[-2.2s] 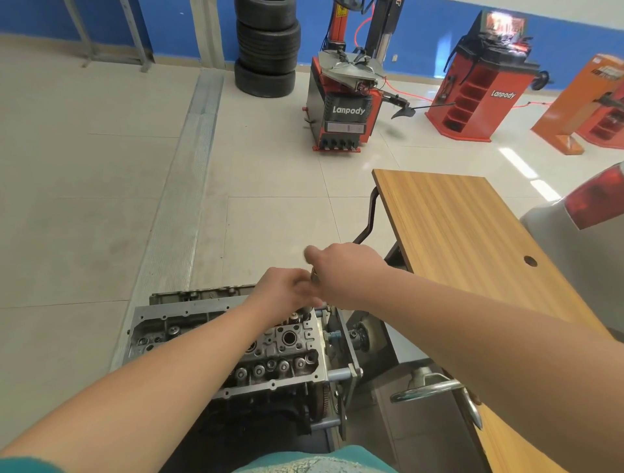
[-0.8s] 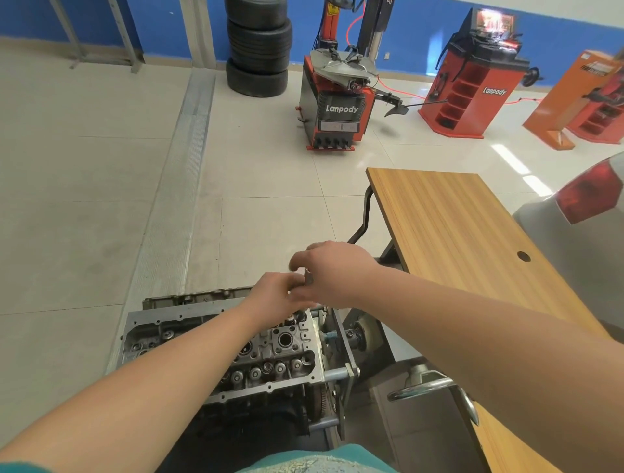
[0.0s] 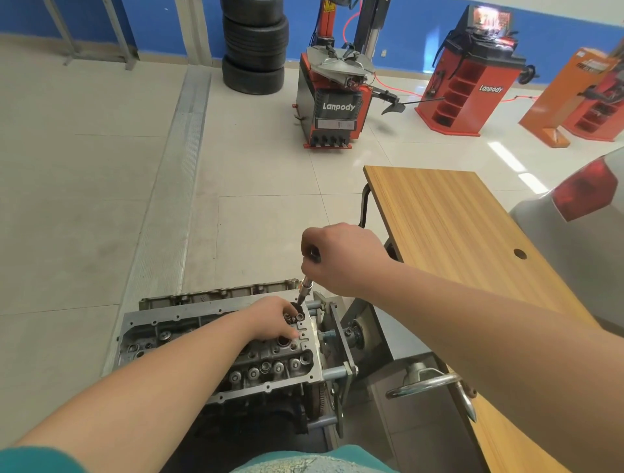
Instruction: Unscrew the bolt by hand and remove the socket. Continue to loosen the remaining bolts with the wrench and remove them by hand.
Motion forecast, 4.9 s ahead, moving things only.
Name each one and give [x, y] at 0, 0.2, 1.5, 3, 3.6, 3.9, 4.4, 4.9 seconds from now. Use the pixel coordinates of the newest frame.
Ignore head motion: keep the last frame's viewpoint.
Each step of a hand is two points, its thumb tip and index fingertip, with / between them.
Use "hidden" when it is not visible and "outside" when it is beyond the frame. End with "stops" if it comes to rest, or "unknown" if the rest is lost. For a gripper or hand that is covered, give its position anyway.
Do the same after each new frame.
chrome socket extension: [306, 285] [307, 283] [260, 293] [252, 289] [260, 291] [263, 289] [270, 290] [272, 291]
ratchet wrench with red-black handle: hidden hidden hidden [457, 344] [420, 303] [340, 317] [317, 305] [295, 291]
left hand: [299, 335]/[297, 311] [297, 334]/[297, 308] [265, 314]/[271, 304] [269, 290]/[284, 288] [274, 292]/[282, 297] [279, 294]/[283, 303] stops
right hand: [309, 254]/[309, 254] [310, 253]/[309, 254] [248, 279]/[258, 273] [453, 342]/[458, 340] [399, 254]/[393, 291] [297, 267]/[303, 311] [273, 259]/[288, 303] [260, 258]/[294, 296]

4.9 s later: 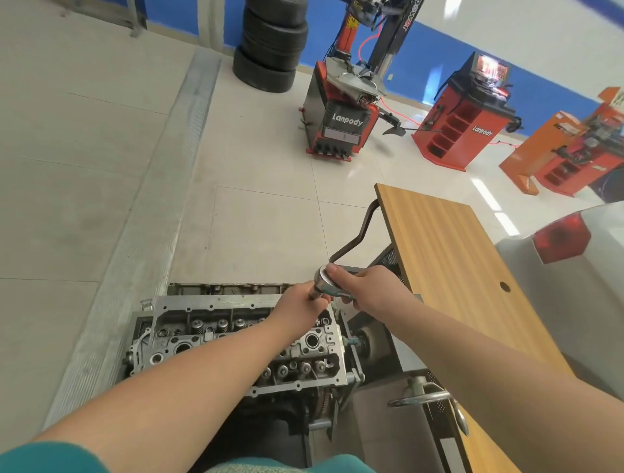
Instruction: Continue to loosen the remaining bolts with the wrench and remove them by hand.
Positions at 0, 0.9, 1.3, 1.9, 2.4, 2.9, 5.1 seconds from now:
ratchet wrench with red-black handle: [353, 297] [357, 307] [377, 303] [389, 303] [381, 296] [383, 293] [252, 270]
left hand: [320, 300]/[325, 306] [327, 300]/[332, 308] [325, 293]/[332, 307] [315, 278]/[319, 300] [303, 290]/[311, 303] [307, 289]/[317, 299] [315, 302]/[317, 310]
right hand: [327, 262]/[346, 301] [321, 291]/[340, 311] [413, 333]/[415, 323] [435, 290]/[438, 303] [429, 283]/[421, 292] [427, 273]/[425, 283] [188, 265]/[183, 246]

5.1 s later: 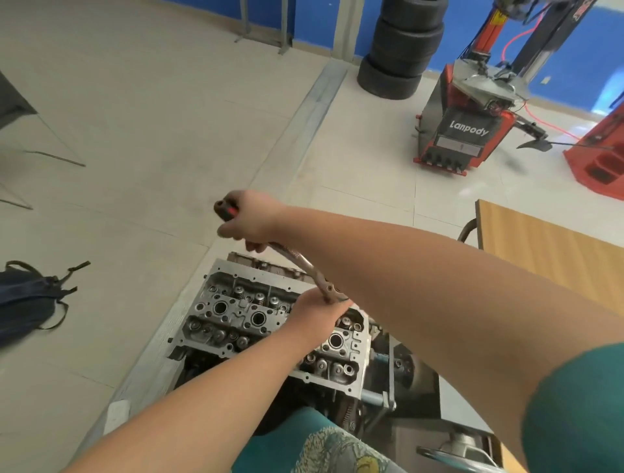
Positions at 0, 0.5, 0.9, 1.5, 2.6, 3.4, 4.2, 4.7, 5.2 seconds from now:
ratchet wrench with red-black handle: [283, 251] [411, 326] [425, 297] [555, 453] [465, 362] hidden hidden hidden hidden
left hand: [341, 299]/[338, 307] [347, 293]/[348, 307] [343, 295]/[345, 314] [342, 292]/[338, 311] [340, 292]/[342, 314] [327, 303]/[331, 301] [329, 302]/[330, 306] [334, 307]/[337, 301] [336, 306]/[335, 299]
right hand: [226, 231]/[230, 215] [340, 271]/[357, 303] [373, 221]/[375, 246] [543, 420]/[540, 414] [459, 354]/[467, 342] [343, 287]/[326, 278] [341, 295]/[326, 286] [319, 274]/[330, 270] [338, 282]/[340, 283]

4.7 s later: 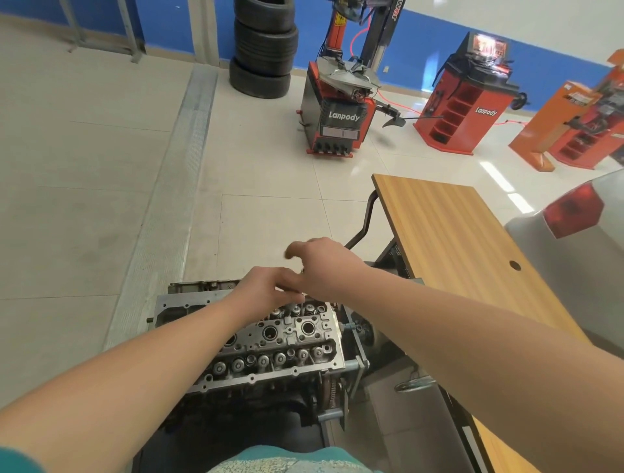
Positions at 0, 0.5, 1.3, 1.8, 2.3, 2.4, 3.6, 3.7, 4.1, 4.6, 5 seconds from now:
chrome socket extension: [294, 284] [295, 284] [297, 276] [295, 280] [297, 278] [300, 271] [296, 283] [296, 281] [298, 274] [297, 283] [297, 279]
right hand: [284, 271]/[290, 264] [301, 273]/[303, 272] [299, 274]/[286, 266] [289, 266]/[306, 263] [301, 273]/[287, 269] [285, 276]/[288, 259] [306, 271]/[302, 274] [312, 279]/[289, 283] [295, 277]/[286, 267] [301, 267]/[307, 270] [311, 274]/[294, 275]

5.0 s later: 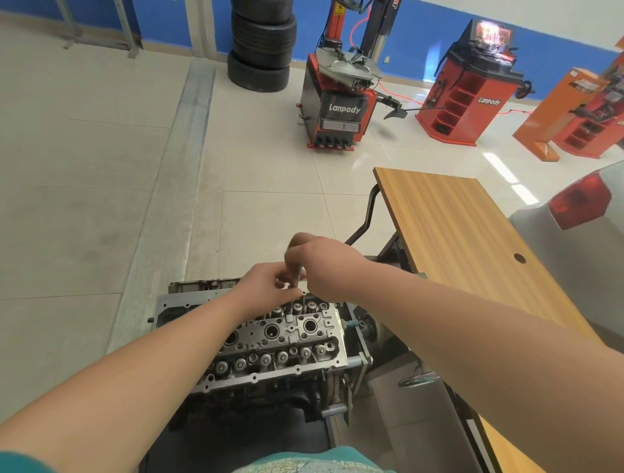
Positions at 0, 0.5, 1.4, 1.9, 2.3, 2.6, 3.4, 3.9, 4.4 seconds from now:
chrome socket extension: [297, 278] [300, 267] [302, 266] [250, 286] [252, 286] [253, 288] [242, 280] stops
ratchet wrench with red-black handle: hidden hidden hidden [390, 291] [390, 291] [390, 291] [417, 298] [417, 302] [394, 291]
left hand: [301, 295]/[299, 289] [303, 298]/[296, 289] [280, 316]/[281, 295] [240, 297]/[262, 281] [254, 298]/[261, 286] [254, 304]/[259, 298] [259, 277]/[268, 279] [257, 276]/[272, 277] [262, 277]/[274, 279]
right hand: [311, 272]/[294, 273] [282, 269]/[285, 254] [308, 243]/[293, 237] [255, 262]/[249, 254] [251, 264]/[244, 255] [253, 271]/[248, 264] [413, 305]/[420, 288] [413, 307]/[414, 305] [328, 263]/[323, 280]

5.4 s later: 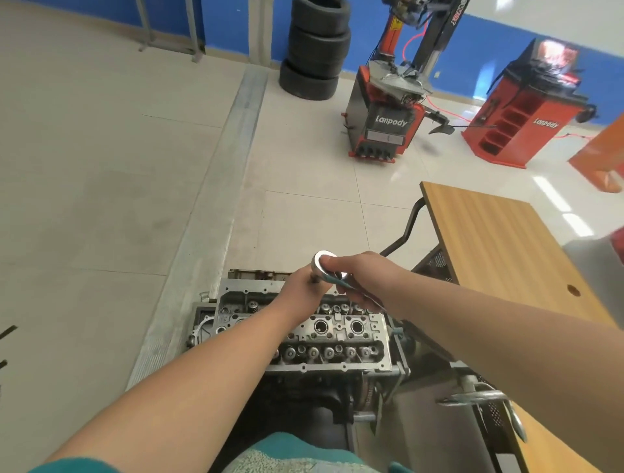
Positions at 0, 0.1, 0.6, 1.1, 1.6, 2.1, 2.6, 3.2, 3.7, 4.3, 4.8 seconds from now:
chrome socket extension: [315, 280] [314, 281] [311, 289] [315, 292] [322, 292] [323, 296] [329, 293] [332, 290] [328, 287] [328, 281] hidden
ratchet wrench with red-black handle: [366, 296] [374, 313] [358, 324] [387, 318] [425, 334] [427, 323] [438, 308] [458, 292] [453, 275] [401, 246] [348, 215]
left hand: [327, 276]/[339, 281] [320, 279]/[338, 285] [322, 288]/[332, 283] [314, 284]/[334, 272] [338, 252]/[338, 267] [339, 248]/[338, 258] [344, 255]/[339, 256] [339, 252]/[337, 253] [327, 250]/[328, 251] [331, 247]/[329, 249] [342, 267]/[323, 246]
right hand: [318, 257]/[339, 293] [317, 259]/[334, 297] [319, 305]/[324, 302] [405, 352]/[396, 331] [430, 330]/[420, 330] [439, 307]/[429, 316] [444, 297]/[433, 312] [446, 281]/[438, 293] [438, 259]/[440, 274] [428, 206]/[418, 220] [355, 155]/[347, 172]

